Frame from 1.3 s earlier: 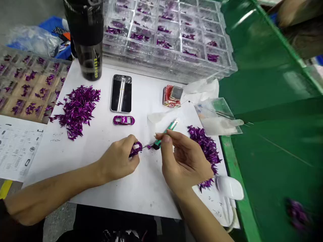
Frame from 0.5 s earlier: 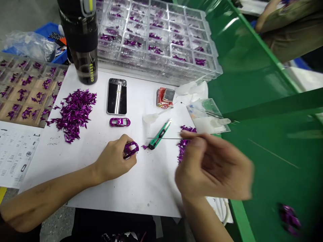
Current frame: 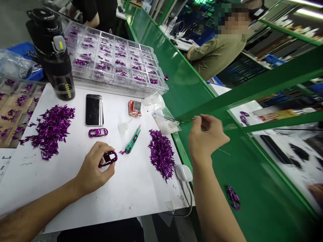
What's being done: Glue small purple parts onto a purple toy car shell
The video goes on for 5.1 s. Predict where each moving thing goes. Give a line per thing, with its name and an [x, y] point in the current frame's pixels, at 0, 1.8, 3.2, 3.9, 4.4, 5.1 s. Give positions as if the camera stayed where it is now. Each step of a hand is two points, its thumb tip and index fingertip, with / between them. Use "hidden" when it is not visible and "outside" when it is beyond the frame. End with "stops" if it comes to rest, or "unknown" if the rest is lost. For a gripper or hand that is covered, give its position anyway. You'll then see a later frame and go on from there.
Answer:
purple toy car shell: [233, 197] [233, 205] [105, 152] [106, 152] [106, 154] [107, 159]
thin metal needle: [185, 121] hidden hidden [176, 122] stops
white plastic glue bottle: [124, 126] [124, 126] [142, 177] [140, 173] [138, 127] [121, 126]
left hand: [112, 162]/[116, 154] outside/[199, 220] [116, 159]/[110, 140] [114, 157]/[110, 140] [113, 155]/[111, 141] [115, 157]/[113, 145]
right hand: [200, 116]/[199, 116] [238, 213]/[242, 214] [127, 166]/[135, 180] [127, 162]/[127, 173] [132, 128]/[132, 123] [153, 143]/[152, 141]

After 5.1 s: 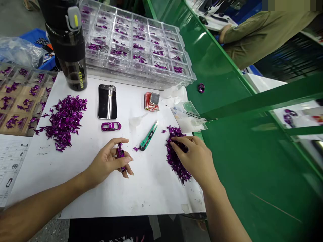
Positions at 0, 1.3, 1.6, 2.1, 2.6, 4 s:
purple toy car shell: [121, 156] [115, 150] [114, 151] [118, 151] [139, 188] [108, 226]
left hand: [132, 156]/[128, 142] [114, 138]/[119, 134] [115, 137]/[117, 136] [120, 143]/[123, 140] [147, 218]/[139, 160] outside/[121, 233]
right hand: [173, 141]/[171, 139] [123, 150]/[116, 144] [120, 151]/[113, 143] [114, 148]/[116, 149] [141, 189]/[150, 166] [102, 180]/[106, 191]

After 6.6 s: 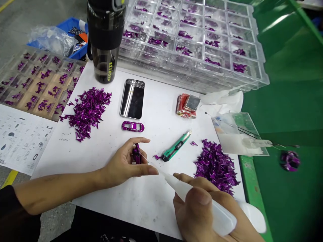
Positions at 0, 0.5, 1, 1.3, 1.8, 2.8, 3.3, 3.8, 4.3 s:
purple toy car shell: [137, 155] [139, 158] [142, 167] [142, 168] [135, 151] [137, 151] [141, 156] [138, 159] [141, 163]
thin metal needle: [287, 146] [287, 146] [287, 146] [287, 146] [287, 146] [287, 146] [287, 146] [300, 152] outside
left hand: [159, 174]/[149, 142] [155, 163]/[150, 147] [164, 192]/[155, 173] [160, 185]/[153, 175] [150, 154]/[143, 130] [144, 156]/[145, 142] [148, 165]/[146, 129] [147, 164]/[145, 155] [139, 165]/[144, 161]

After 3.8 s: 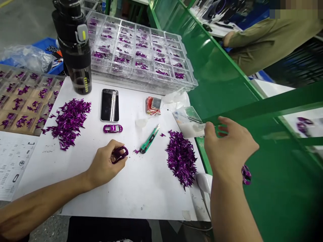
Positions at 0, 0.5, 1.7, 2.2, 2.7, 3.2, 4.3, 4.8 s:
purple toy car shell: [119, 155] [123, 157] [124, 155] [119, 156] [111, 157] stops
thin metal needle: [210, 127] [208, 130] [130, 147] [209, 142] [229, 162] [234, 166] hidden [244, 188]
left hand: [126, 157]/[124, 150] [121, 160]/[124, 155] [126, 160]/[123, 153] [126, 158]/[122, 153] [132, 159]/[123, 153] [134, 159]/[123, 152] [136, 162]/[125, 154] [135, 161]/[124, 153]
right hand: [208, 124]/[210, 119] [211, 134]/[227, 131] [142, 143]/[143, 141] [240, 149]/[250, 158] [247, 164]/[255, 177] [253, 171]/[255, 184] [251, 200]/[244, 203] [257, 197]/[252, 199]

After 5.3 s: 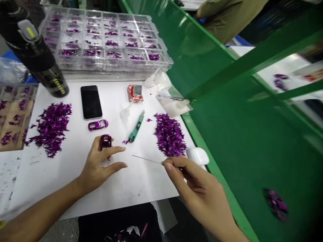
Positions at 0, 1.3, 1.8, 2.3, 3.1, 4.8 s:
purple toy car shell: [105, 143] [114, 153] [112, 147] [106, 153] outside hidden
purple toy car shell: [277, 203] [277, 203] [277, 203] outside outside [101, 142]
thin metal needle: [148, 159] [206, 96] hidden hidden hidden hidden
white plastic glue bottle: [125, 114] [125, 114] [125, 114] [125, 114] [125, 114] [147, 160]
left hand: [124, 163]/[124, 149] [123, 167]/[126, 172] [123, 163]/[122, 159] [110, 153]/[117, 138] [116, 159]/[112, 159] [114, 148]/[110, 130]
right hand: [169, 164]/[166, 168] [218, 96]/[217, 99] [173, 133]/[172, 132] [102, 171]/[101, 161] outside [132, 148]/[143, 164]

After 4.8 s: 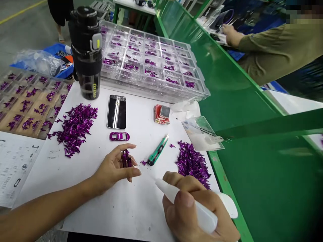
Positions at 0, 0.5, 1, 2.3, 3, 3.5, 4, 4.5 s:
purple toy car shell: [126, 159] [119, 153] [115, 153] [124, 184] [125, 164] [125, 165] [125, 166] hidden
white plastic glue bottle: [189, 205] [178, 197] hidden [146, 132] stops
left hand: [142, 172]/[135, 147] [141, 169]/[135, 146] [140, 169]/[134, 146] [140, 167]/[131, 151] [126, 150]/[130, 145] [127, 150]/[129, 148] [128, 151]/[128, 149] [140, 188]/[140, 157]
right hand: [175, 185]/[184, 209] [159, 184]/[167, 197] unknown

